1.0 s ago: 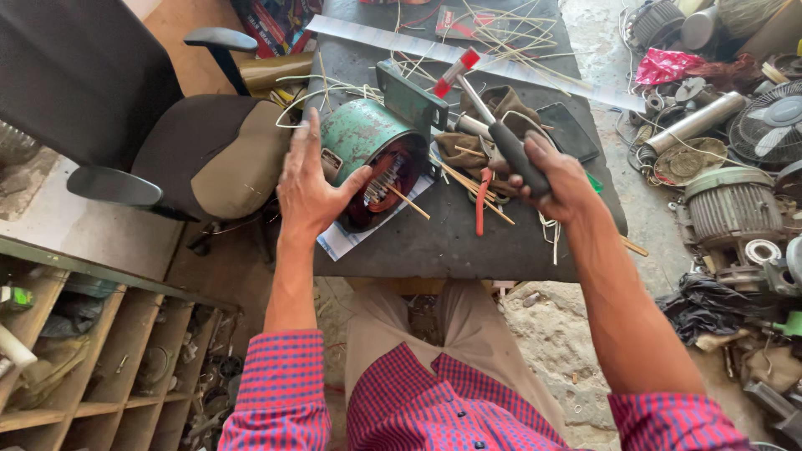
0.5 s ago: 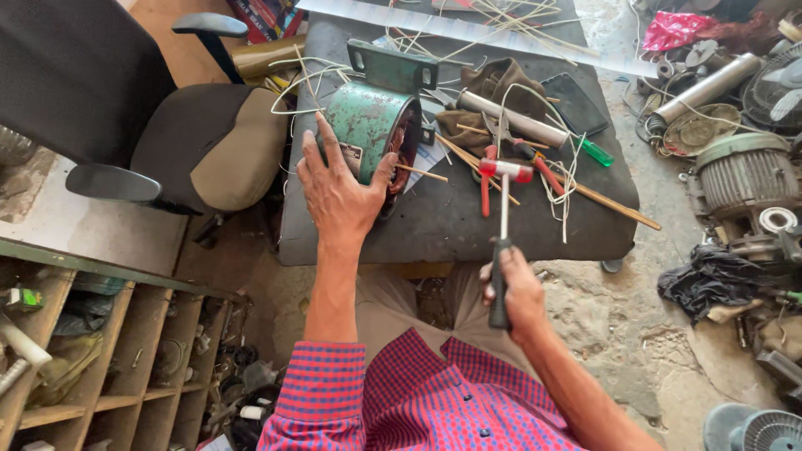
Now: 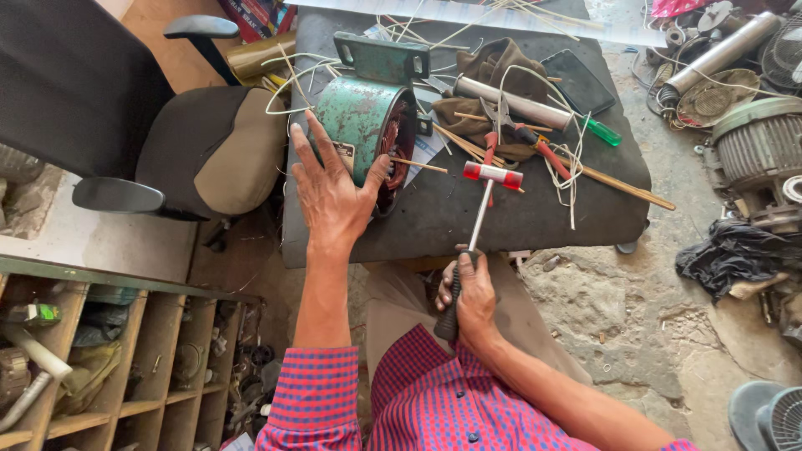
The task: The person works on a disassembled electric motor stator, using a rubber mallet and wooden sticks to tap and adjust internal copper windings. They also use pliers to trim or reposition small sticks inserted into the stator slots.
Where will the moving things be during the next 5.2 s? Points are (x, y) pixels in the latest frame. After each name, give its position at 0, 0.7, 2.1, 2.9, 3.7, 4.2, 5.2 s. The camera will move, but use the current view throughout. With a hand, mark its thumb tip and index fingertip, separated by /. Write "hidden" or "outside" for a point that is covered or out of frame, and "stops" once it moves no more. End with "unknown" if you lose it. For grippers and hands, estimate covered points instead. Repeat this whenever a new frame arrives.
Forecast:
red and white headed mallet: (472, 244) (464, 245) (464, 241) (464, 239) (453, 240) (441, 242) (452, 241)
right hand: (463, 257)/(454, 250) (453, 256)/(450, 248) (448, 251)/(442, 244) (445, 250)/(442, 244) (442, 250)/(436, 244) (431, 253)/(425, 249) (433, 252)/(431, 246)

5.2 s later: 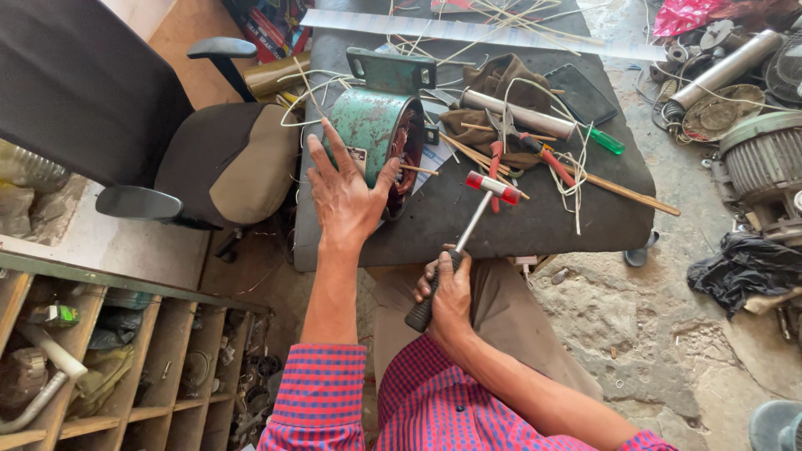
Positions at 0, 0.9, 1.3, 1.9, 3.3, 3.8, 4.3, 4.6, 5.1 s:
red and white headed mallet: (460, 247) (455, 242) (461, 244) (464, 246) (471, 244) (458, 245) (485, 184) (496, 220) (496, 220)
left hand: (396, 163)/(320, 122) (394, 160)/(319, 118) (393, 160)/(319, 117) (391, 161)/(317, 117) (390, 162)/(316, 118) (388, 165)/(314, 121) (392, 192)/(317, 122) stops
right hand: (441, 257)/(440, 251) (435, 256)/(434, 249) (430, 258)/(429, 251) (431, 257)/(429, 251) (436, 254)/(434, 247) (430, 256)/(428, 249) (477, 207)/(476, 174) (436, 175)/(414, 163) (431, 177)/(397, 164)

